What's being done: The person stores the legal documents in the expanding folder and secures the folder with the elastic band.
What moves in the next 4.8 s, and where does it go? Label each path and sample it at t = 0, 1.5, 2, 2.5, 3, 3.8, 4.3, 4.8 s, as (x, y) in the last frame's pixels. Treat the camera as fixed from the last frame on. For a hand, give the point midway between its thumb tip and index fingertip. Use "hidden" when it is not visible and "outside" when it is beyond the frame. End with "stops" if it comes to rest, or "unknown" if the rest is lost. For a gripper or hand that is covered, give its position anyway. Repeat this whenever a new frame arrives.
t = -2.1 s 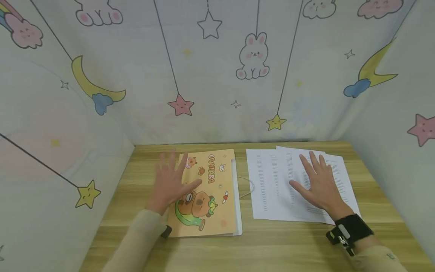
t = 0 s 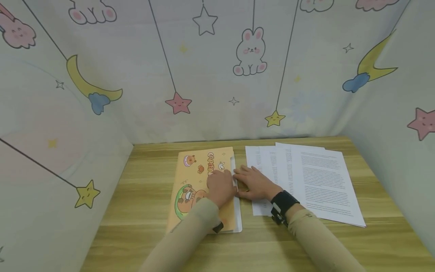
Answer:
left hand: (226, 182) (231, 182) (231, 178) (229, 177) (226, 180) (220, 172) (220, 170) (218, 165)

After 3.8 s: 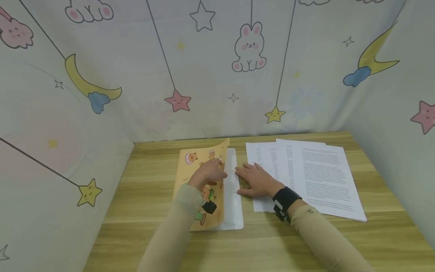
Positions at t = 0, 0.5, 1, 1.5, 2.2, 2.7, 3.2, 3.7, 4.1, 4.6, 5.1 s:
left hand: (221, 169) (220, 167) (218, 162) (214, 155) (209, 154) (204, 154) (200, 153) (198, 152) (201, 153) (202, 154) (205, 155)

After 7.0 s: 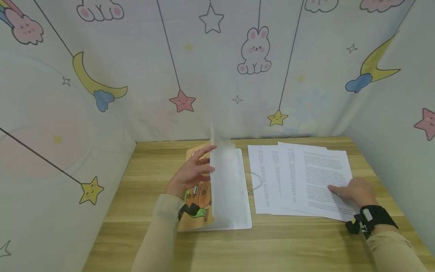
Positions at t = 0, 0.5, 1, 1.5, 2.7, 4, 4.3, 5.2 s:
printed white document: (327, 183) (327, 182) (327, 182) (327, 182) (327, 169) (296, 158) (284, 157) (269, 157)
right hand: (335, 190) (335, 190) (335, 189) (335, 189) (345, 173) (310, 156) (300, 155) (284, 153)

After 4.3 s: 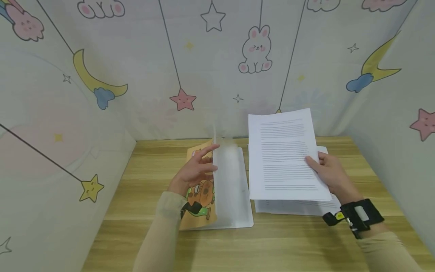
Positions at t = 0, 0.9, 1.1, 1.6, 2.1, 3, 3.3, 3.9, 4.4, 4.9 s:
printed white document: (285, 156) (270, 156) (269, 155) (273, 148) (260, 162) (255, 162) (255, 161) (251, 169) (244, 171) (242, 173)
right hand: (300, 154) (285, 152) (284, 151) (287, 147) (275, 155) (271, 156) (271, 155) (266, 160) (260, 161) (259, 169)

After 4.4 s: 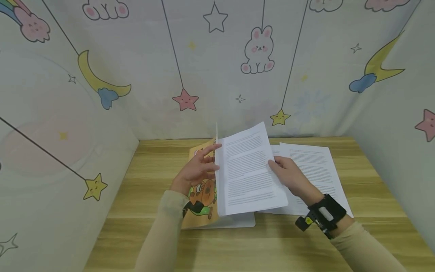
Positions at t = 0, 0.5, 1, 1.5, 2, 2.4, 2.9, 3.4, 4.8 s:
printed white document: (246, 172) (244, 173) (242, 171) (239, 171) (237, 171) (236, 170) (236, 171) (232, 172) (230, 173)
right hand: (262, 161) (261, 169) (261, 167) (257, 167) (253, 168) (252, 169) (249, 169) (243, 170) (236, 171)

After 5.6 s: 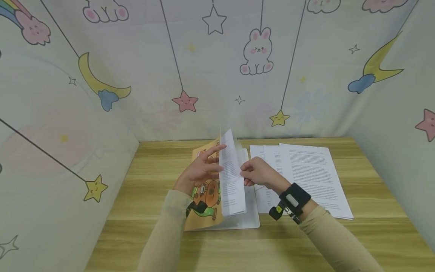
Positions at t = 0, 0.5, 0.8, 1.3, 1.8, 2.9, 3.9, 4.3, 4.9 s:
right hand: (236, 173) (232, 175) (232, 175) (232, 175) (240, 168) (316, 172) (324, 185) stops

